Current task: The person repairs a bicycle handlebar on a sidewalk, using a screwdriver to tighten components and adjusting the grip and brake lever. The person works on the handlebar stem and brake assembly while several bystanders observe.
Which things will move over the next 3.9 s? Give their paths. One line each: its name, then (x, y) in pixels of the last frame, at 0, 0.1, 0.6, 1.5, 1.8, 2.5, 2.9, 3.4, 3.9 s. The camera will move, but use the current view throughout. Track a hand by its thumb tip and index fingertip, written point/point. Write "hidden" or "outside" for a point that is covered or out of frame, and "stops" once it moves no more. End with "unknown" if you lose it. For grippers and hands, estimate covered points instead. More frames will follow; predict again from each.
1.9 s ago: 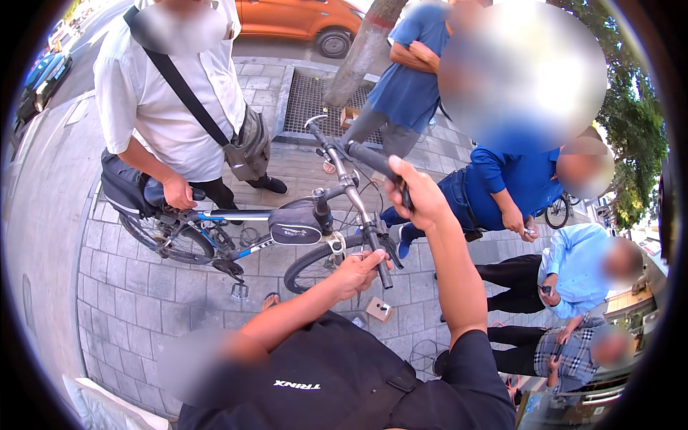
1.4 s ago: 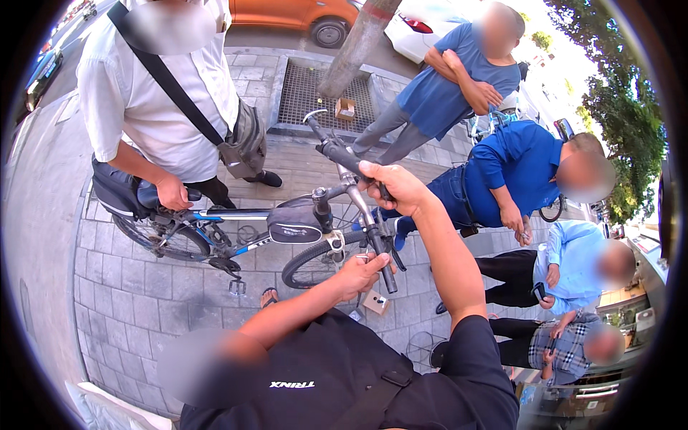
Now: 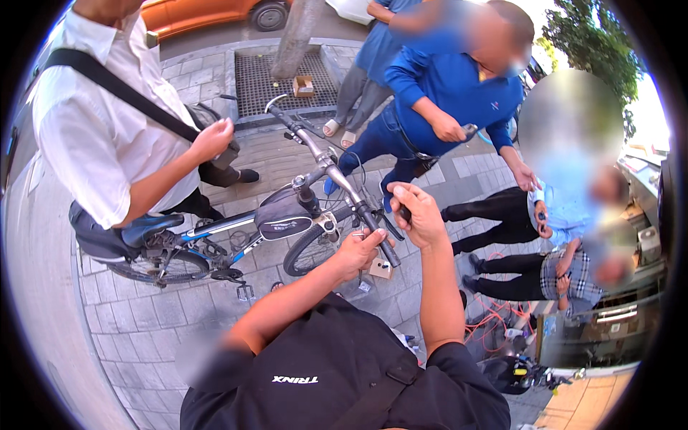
blue and silver bicycle: (269, 223) (269, 220) (283, 227) (252, 256) (256, 258) (288, 262) (301, 266) (279, 252) (276, 244)
dark rubber handlebar grip: (284, 117) (284, 117) (311, 119) (333, 134) (351, 177) (393, 206) (397, 210) (405, 222) (405, 222)
black folding hex tool: (404, 213) (413, 228) (414, 262) (417, 290) (423, 287) (435, 270) (456, 226) (446, 205) (446, 211)
curved silver bar end: (273, 101) (273, 101) (311, 98) (358, 120) (380, 170) (423, 203) (425, 205) (430, 212) (430, 212)
white cigarette: hidden hidden hidden hidden hidden (269, 223) (366, 206) (377, 221) (381, 232)
left hand: (384, 230)/(390, 243) (383, 233)/(388, 247) (355, 251)/(356, 262) (206, 271)/(200, 258) (202, 256)/(201, 244) (291, 222)/(284, 213) (375, 207)/(369, 200) (389, 221)/(381, 218) (383, 238)/(386, 221)
right hand: (399, 188)/(392, 189) (412, 205)/(405, 206) (416, 240)/(408, 241) (423, 273)/(413, 272) (423, 287)/(420, 275) (435, 271)/(433, 261) (452, 227)/(449, 218) (439, 208)/(440, 206) (439, 213)/(443, 210)

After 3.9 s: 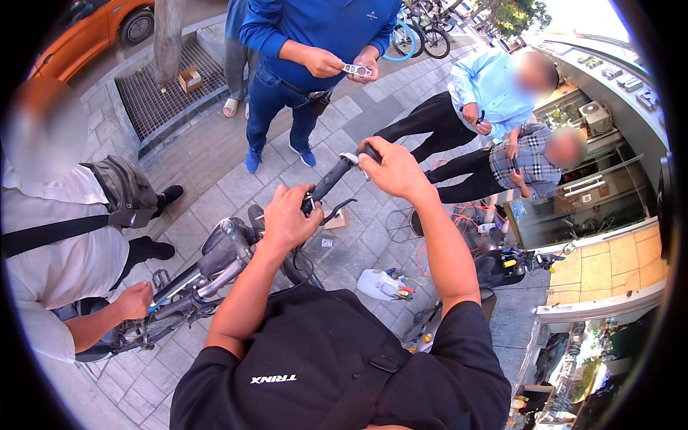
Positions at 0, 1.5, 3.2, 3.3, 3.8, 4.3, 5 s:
black folding hex tool: (371, 153) (361, 158) (340, 197) (343, 194) (359, 178) (367, 150) (361, 162)
white cigarette: (312, 201) hidden (298, 195) (298, 195) (298, 196) (314, 204) (316, 205)
left hand: (316, 206)/(312, 187) (317, 213)/(314, 191) (292, 197)/(302, 190) (292, 196)/(302, 190) (300, 198)/(303, 192) (319, 209)/(312, 192) (318, 207)/(312, 193)
right hand: (364, 158)/(367, 152) (356, 167)/(373, 162) (333, 207)/(345, 208) (335, 199)/(351, 207) (352, 183)/(350, 178) (363, 156)/(370, 140) (363, 173)/(371, 164)

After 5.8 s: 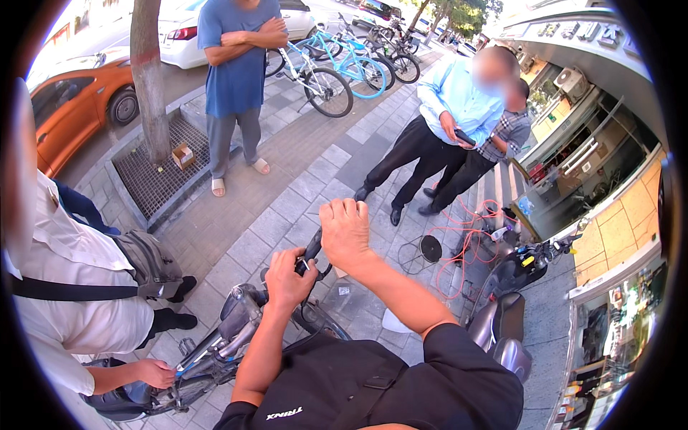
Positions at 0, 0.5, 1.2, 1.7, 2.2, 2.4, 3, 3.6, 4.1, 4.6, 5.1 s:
black folding hex tool: hidden hidden (336, 210) (325, 215) (331, 213) (333, 211) (339, 208) (310, 245) (307, 247) (302, 261) (303, 260)
white cigarette: (305, 264) (297, 264) (290, 263) (291, 264) (293, 261) (293, 260) (302, 266) (295, 272) stops
left hand: (311, 264)/(303, 252) (306, 263)/(298, 253) (301, 263)/(291, 253) (301, 264)/(292, 254) (302, 261)/(293, 252) (304, 261)/(294, 251) (310, 264)/(299, 253) (299, 270)/(295, 260) (296, 270)/(294, 261) (298, 269)/(294, 264) (300, 270)/(293, 266)
right hand: (325, 223)/(327, 214) (313, 234)/(327, 229) (312, 224)/(328, 200) (330, 203)/(317, 212) (324, 223)/(320, 215) (324, 224)/(323, 214) (333, 213)/(331, 198) (318, 244)/(309, 240) (314, 247)/(306, 249) (304, 268)/(304, 251) (307, 271)/(305, 255)

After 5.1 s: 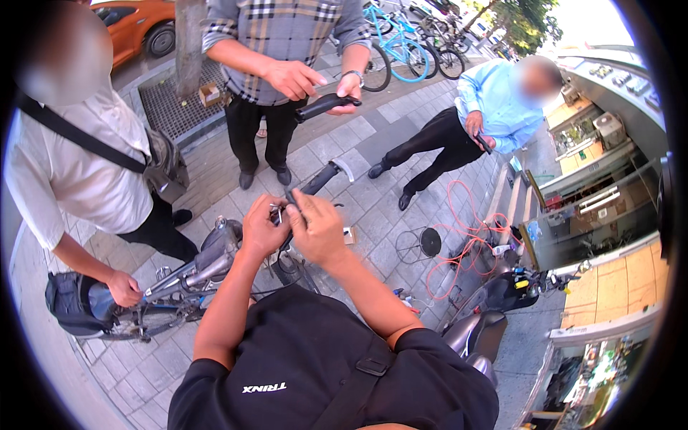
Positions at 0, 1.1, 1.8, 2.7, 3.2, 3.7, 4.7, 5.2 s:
blue and silver bicycle: (210, 266) (215, 264) (199, 280) (197, 276) (204, 278) (204, 269) stops
black folding hex tool: (292, 199) (279, 196) (282, 196) (276, 191) (306, 202) (301, 201) (292, 200) (266, 196)
white cigarette: (279, 216) (262, 212) (286, 210) (272, 202) (286, 202) (254, 211) (276, 220) (267, 226)
left hand: (288, 213)/(282, 206) (278, 209)/(268, 208) (296, 211)/(285, 201) (277, 200)/(275, 191) (288, 203)/(287, 195) (271, 202)/(273, 198) (286, 211)/(283, 204) (278, 205)/(274, 195)
right hand: (293, 211)/(296, 194) (287, 205)/(284, 194) (297, 205)/(293, 195) (277, 195)/(283, 189) (307, 221)/(292, 205) (277, 208)/(282, 193) (295, 212)/(279, 193) (288, 214)/(281, 190)

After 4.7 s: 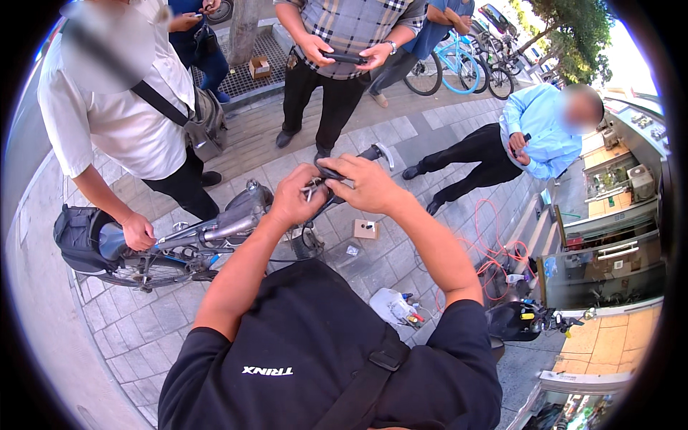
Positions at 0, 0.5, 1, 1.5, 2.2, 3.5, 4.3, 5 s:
black folding hex tool: (331, 173) (305, 165) (310, 161) (311, 161) (314, 161) (311, 161) (310, 162) (318, 165)
curved silver bar end: (385, 152) (385, 152) (379, 145) (381, 146) (383, 147) (377, 146) (345, 111) (287, 68)
left hand: (321, 184)/(320, 177) (314, 177)/(313, 167) (315, 172)/(308, 171) (314, 174)/(308, 171) (315, 179)/(308, 173) (309, 177)/(304, 171) (309, 175)/(307, 175) (319, 182)/(312, 174)
right hand: (332, 186)/(320, 163) (326, 185)/(323, 160) (372, 137)/(382, 155) (376, 137)/(379, 158) (380, 140)/(378, 153) (374, 135)/(381, 154) (344, 114)/(342, 105) (284, 64)/(286, 60)

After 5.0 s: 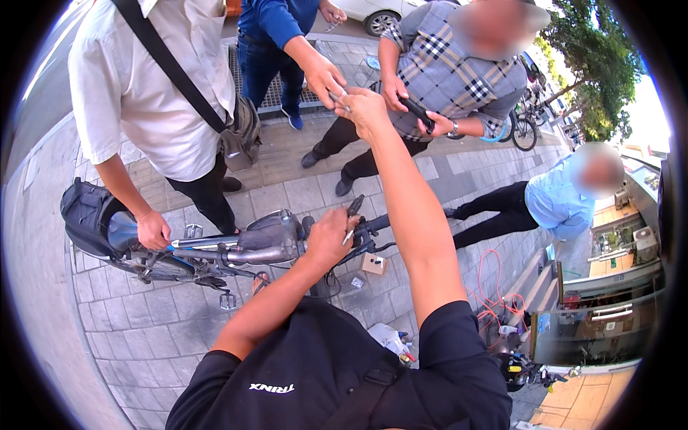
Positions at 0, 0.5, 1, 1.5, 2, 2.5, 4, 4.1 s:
dark rubber handlebar grip: (380, 223) (383, 219) (387, 215) (398, 211) (406, 209) (415, 205) (436, 198) (442, 194)
black folding hex tool: (355, 206) (349, 199) (342, 198) (344, 199) stops
white cigarette: (347, 236) (342, 233) (335, 229) (338, 229) (340, 232) stops
right hand: (338, 95)/(339, 90) (392, 223)/(391, 208) (390, 222)/(394, 213) (399, 218)/(402, 209) (406, 217)/(407, 208) (409, 212)/(414, 202) (437, 202)/(442, 194) (440, 199)/(445, 192)

